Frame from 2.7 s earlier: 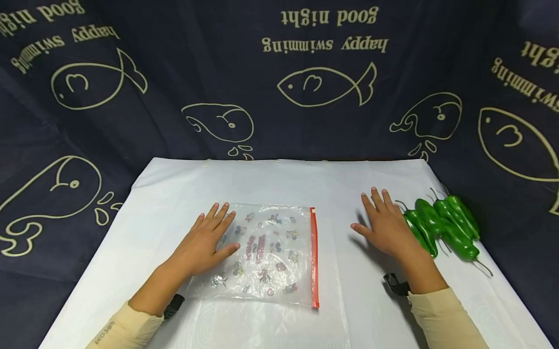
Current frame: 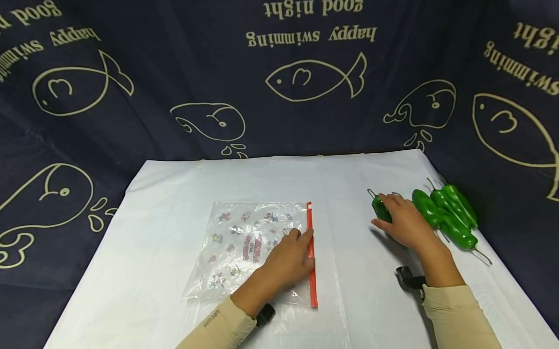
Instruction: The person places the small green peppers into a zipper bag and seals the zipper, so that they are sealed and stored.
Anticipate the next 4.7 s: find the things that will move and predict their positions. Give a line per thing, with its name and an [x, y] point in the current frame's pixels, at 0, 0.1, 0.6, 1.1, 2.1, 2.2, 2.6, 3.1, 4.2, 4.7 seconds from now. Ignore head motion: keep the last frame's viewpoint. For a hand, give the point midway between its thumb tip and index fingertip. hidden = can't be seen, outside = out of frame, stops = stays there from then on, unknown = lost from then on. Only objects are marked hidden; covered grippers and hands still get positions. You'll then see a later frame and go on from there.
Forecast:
clear zipper bag with red seal: [253, 252] [253, 252] [254, 252] [253, 251] [253, 250] [253, 250] [255, 236] [250, 227] stops
left hand: [313, 245] [313, 245] [309, 246] [307, 248] [307, 258] [309, 261] [301, 242] [287, 225] [280, 239] [277, 235]
right hand: [378, 210] [376, 210] [346, 222] [321, 241] [312, 248] [311, 248] [310, 239] [305, 227] [305, 230] unknown

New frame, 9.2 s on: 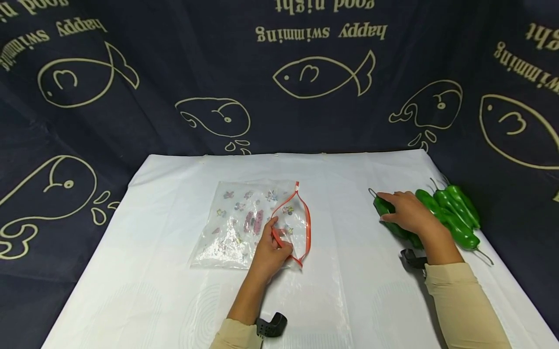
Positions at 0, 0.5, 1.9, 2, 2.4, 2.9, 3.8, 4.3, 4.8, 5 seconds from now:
small green pepper: [389, 215] [384, 213] [363, 212] [360, 212] [343, 211] [322, 220] [302, 228] [303, 230] stops
right hand: [382, 207] [378, 204] [360, 198] [358, 197] [343, 197] [321, 207] [301, 215] [302, 218] stops

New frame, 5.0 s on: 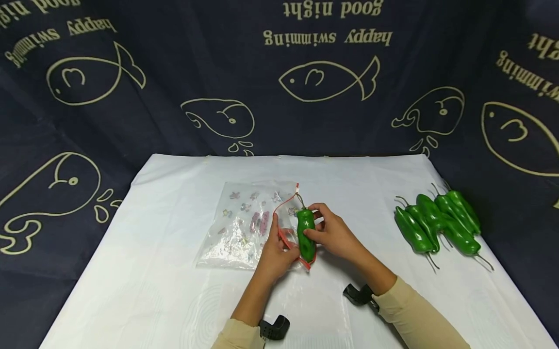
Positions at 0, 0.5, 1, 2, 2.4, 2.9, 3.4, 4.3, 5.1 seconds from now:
small green pepper: [307, 235] [305, 232] [303, 231] [299, 229] [296, 227] [294, 226] [290, 226] stops
right hand: [306, 222] [305, 220] [304, 219] [303, 222] [301, 222] [300, 220] [300, 220] [313, 215] [392, 205]

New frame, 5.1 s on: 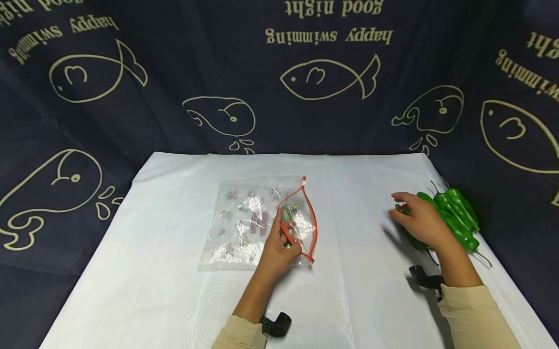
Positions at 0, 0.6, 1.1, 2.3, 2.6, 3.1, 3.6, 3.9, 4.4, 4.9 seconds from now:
small green pepper: [414, 237] [411, 230] [408, 230] [400, 224] [398, 224] [393, 220] [370, 209] [352, 202] [330, 198] [316, 205]
right hand: [392, 203] [407, 216] [404, 217] [395, 220] [395, 216] [389, 210] [370, 197] [357, 192] [336, 190] [320, 198]

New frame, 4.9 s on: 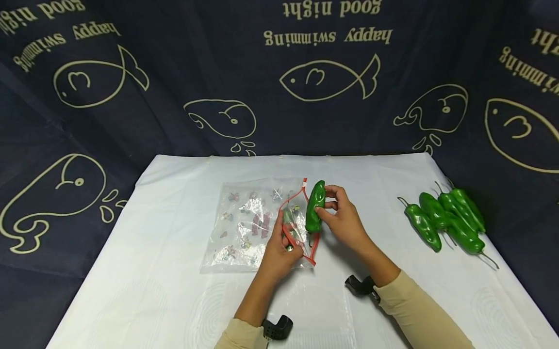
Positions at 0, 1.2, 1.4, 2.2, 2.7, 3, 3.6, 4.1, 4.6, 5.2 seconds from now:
small green pepper: [314, 207] [304, 218] [304, 218] [304, 220] [305, 222] [303, 223] [301, 224] [298, 225] [294, 226] [293, 226]
right hand: [321, 200] [309, 209] [308, 210] [308, 211] [308, 219] [313, 214] [307, 222] [304, 220] stops

